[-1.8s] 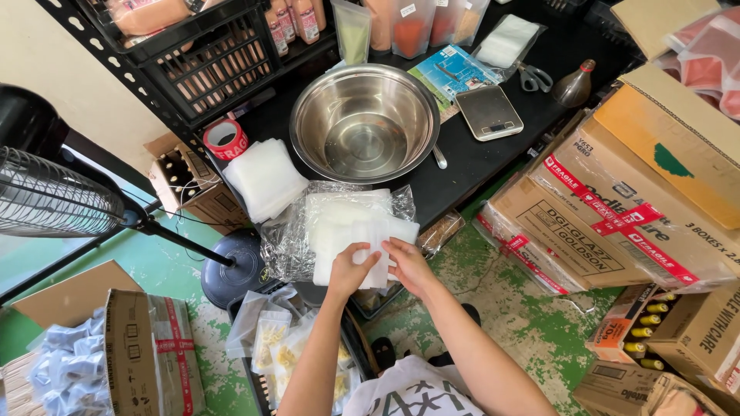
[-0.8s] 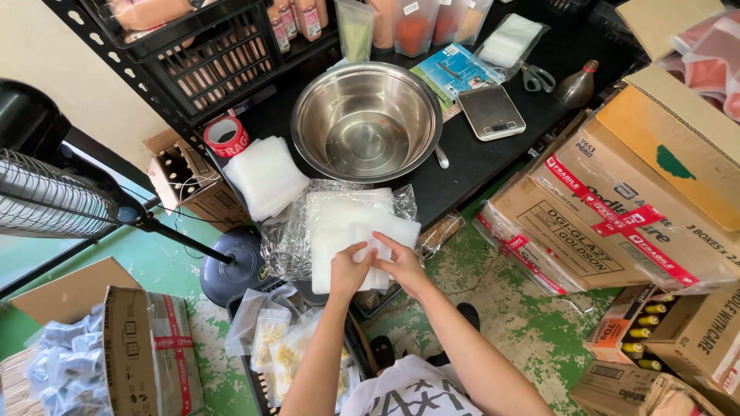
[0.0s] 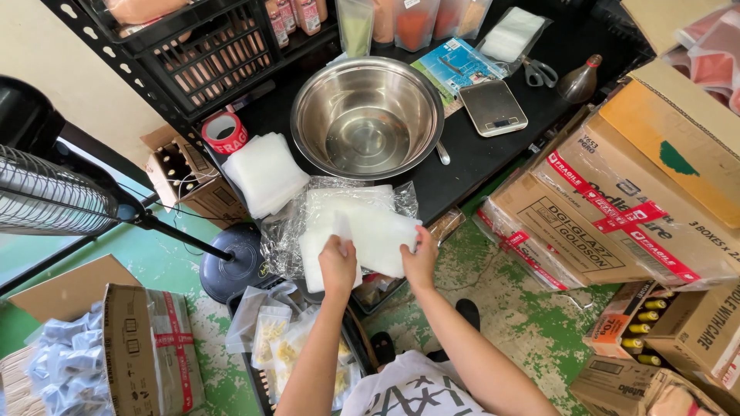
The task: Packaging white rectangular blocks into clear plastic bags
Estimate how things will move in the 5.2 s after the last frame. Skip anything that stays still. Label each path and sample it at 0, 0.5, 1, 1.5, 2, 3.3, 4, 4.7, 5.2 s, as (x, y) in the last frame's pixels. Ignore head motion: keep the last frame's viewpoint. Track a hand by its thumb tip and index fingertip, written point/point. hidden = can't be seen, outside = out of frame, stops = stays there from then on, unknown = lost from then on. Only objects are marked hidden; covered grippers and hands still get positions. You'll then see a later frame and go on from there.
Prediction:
bunch of white translucent pouches: (332, 252) (345, 239) (353, 238) (355, 238) (352, 242) (335, 242) (333, 242) (328, 240) (183, 128)
bunch of white translucent pouches: (385, 240) (390, 239) hidden hidden hidden (387, 250) (384, 248) (382, 254) (359, 237)
left hand: (346, 244)/(344, 248) (367, 249)/(375, 239) (392, 249)/(381, 239) (383, 246)/(380, 243) (386, 250)/(376, 238) (360, 251)/(366, 243) (358, 252)/(366, 237) (349, 241)/(349, 234) (216, 149)/(190, 100)
right hand: (401, 246)/(416, 225) (388, 247)/(397, 249) (389, 235)/(391, 235) (390, 237)/(389, 237) (388, 240)/(382, 241) (378, 228)/(384, 221) (384, 248)/(399, 224) (370, 214)/(367, 215) (400, 229)/(402, 220)

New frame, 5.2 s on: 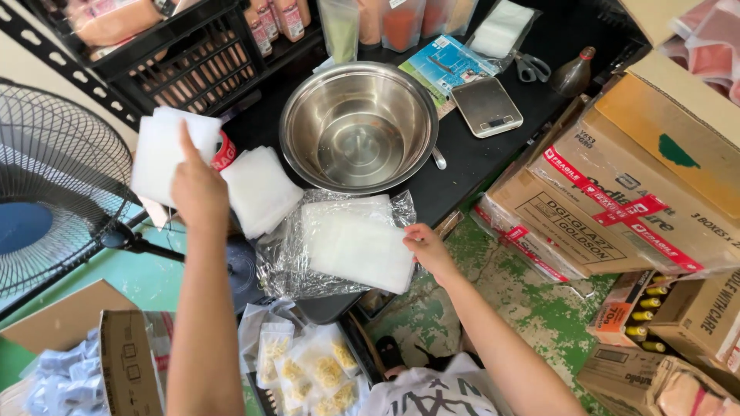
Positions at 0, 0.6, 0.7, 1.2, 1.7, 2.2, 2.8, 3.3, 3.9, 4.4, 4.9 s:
bunch of white translucent pouches: (173, 154) (261, 184) stops
left hand: (209, 172)/(178, 124) (405, 262)/(384, 245) (404, 265)/(385, 248) (383, 263)/(382, 260) (380, 261)/(378, 260) (378, 260)/(383, 253) (366, 263)/(368, 243) (370, 261)/(371, 259) (380, 256)/(385, 261) (398, 264)/(379, 245) (403, 271)/(381, 246)
right hand: (404, 239)/(405, 230) (402, 250)/(403, 246) (399, 249)/(399, 247) (395, 249)/(395, 246) (400, 256)/(391, 246) (402, 256)/(404, 239) (400, 253)/(397, 246) (403, 251)/(399, 244) (400, 252)/(398, 243) (403, 252)/(410, 228) (406, 247)/(420, 222)

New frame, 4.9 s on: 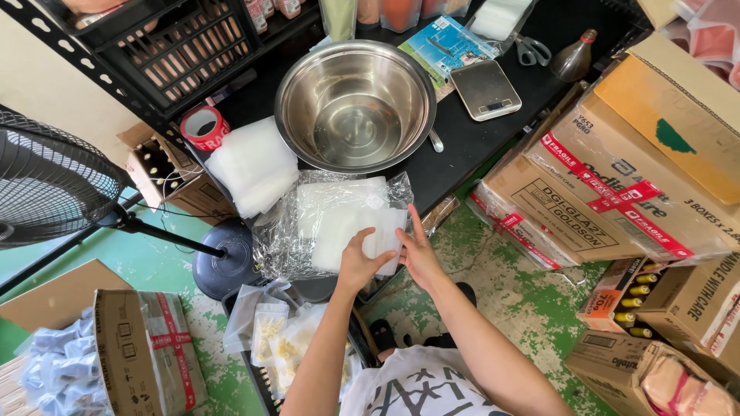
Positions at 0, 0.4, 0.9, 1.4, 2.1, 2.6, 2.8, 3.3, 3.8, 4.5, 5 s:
bunch of white translucent pouches: (357, 239) (356, 241) (355, 241) (317, 232) (166, 115) (252, 163) (252, 163) (252, 163) (252, 163) hidden hidden
clear plastic pack of white pouches: (341, 200) (341, 200) (341, 200) (341, 200) (341, 200) (341, 200) (341, 200) (341, 200) (358, 216) (589, 262) outside
empty clear plastic wrapper: (289, 246) (289, 246) (289, 246) (289, 246) (334, 251) (352, 251) (351, 253) (397, 267) (373, 225) hidden hidden
left hand: (394, 252)/(373, 228) (362, 245)/(368, 223) (374, 244)/(366, 228) (322, 242)/(303, 223) (187, 156)/(185, 141) (282, 205)/(280, 203) (296, 239)/(275, 226) (306, 267)/(307, 269) (320, 243)/(316, 240) (465, 261)/(461, 256) (739, 249)/outside
right hand: (398, 228)/(412, 204) (394, 230)/(397, 214) (395, 229)/(389, 223) (393, 246)/(391, 234) (396, 248)/(412, 235) (412, 251)/(417, 245) (412, 253)/(417, 244) (455, 227)/(453, 210) (411, 216)/(413, 217) (557, 255)/(560, 246) outside

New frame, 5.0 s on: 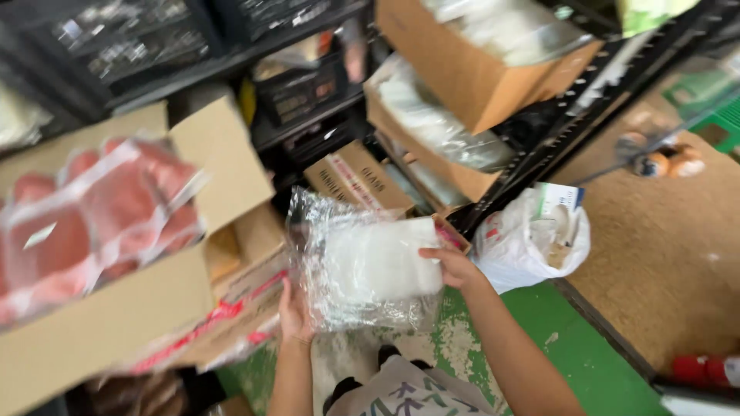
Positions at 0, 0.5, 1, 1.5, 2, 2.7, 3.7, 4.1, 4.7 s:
clear plastic pack of white pouches: (376, 263) (424, 175) (422, 133) (429, 129) hidden hidden hidden hidden hidden
left hand: (286, 278)/(314, 267) (335, 194)/(364, 189) (391, 156)/(388, 157) (417, 131)/(391, 121) (532, 319)/(530, 316) outside outside outside outside
right hand: (420, 254)/(413, 241) (455, 197)/(466, 190) (452, 165)/(478, 167) (509, 251)/(522, 252) (566, 361)/(576, 360) outside outside outside outside

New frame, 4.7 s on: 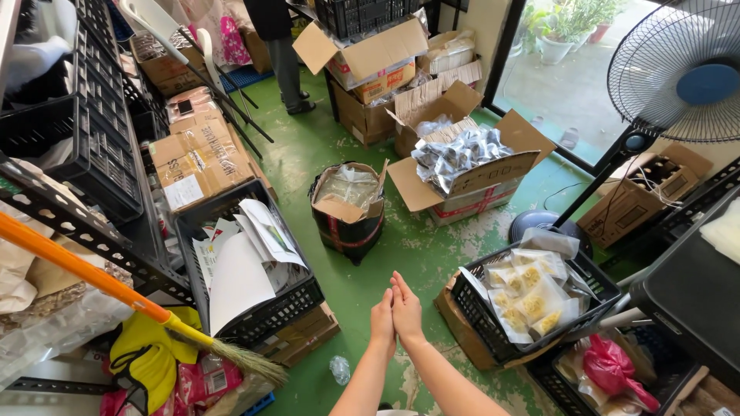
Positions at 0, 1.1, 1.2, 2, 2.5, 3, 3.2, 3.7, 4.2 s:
left hand: (391, 291)/(401, 290) (391, 293)/(403, 294) (391, 292)/(402, 291) (389, 300)/(390, 325) (391, 302)/(393, 328) (384, 299)/(387, 325) (387, 299)/(389, 325) (420, 309)/(420, 332) (499, 329)/(491, 354)
right hand: (366, 301)/(358, 291) (368, 296)/(361, 286) (367, 295)/(360, 285) (364, 300)/(358, 291) (368, 300)/(362, 290) (364, 296)/(358, 287) (368, 295)/(362, 286) (406, 299)/(403, 290) (510, 313)/(510, 302)

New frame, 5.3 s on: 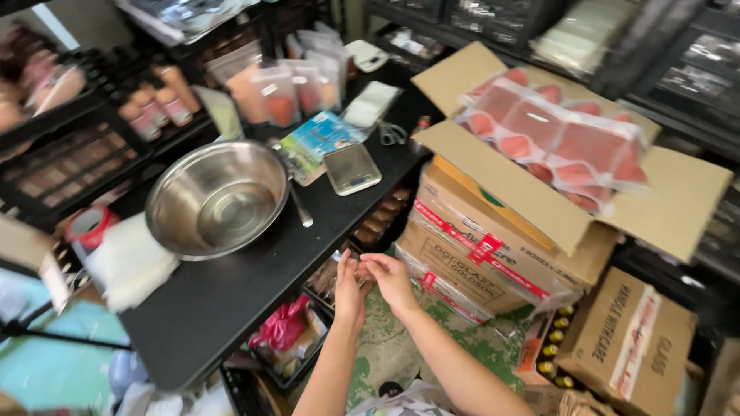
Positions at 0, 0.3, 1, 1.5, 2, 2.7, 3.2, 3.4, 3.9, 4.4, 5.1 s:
left hand: (354, 260)/(350, 250) (369, 259)/(369, 249) (346, 267)/(345, 262) (231, 314)/(229, 313) (211, 318)/(212, 320) (252, 277)/(253, 286) (260, 277)/(262, 287) (260, 279)/(261, 289) (271, 285)/(269, 291) (291, 280)/(290, 282) (440, 327)/(435, 328)
right hand: (366, 262)/(360, 254) (358, 269)/(359, 291) (334, 279)/(338, 298) (241, 323)/(262, 338) (219, 333)/(239, 351) (267, 301)/(268, 298) (263, 309)/(271, 302) (263, 310)/(269, 303) (281, 308)/(282, 308) (301, 298)/(292, 301) (438, 306)/(436, 301)

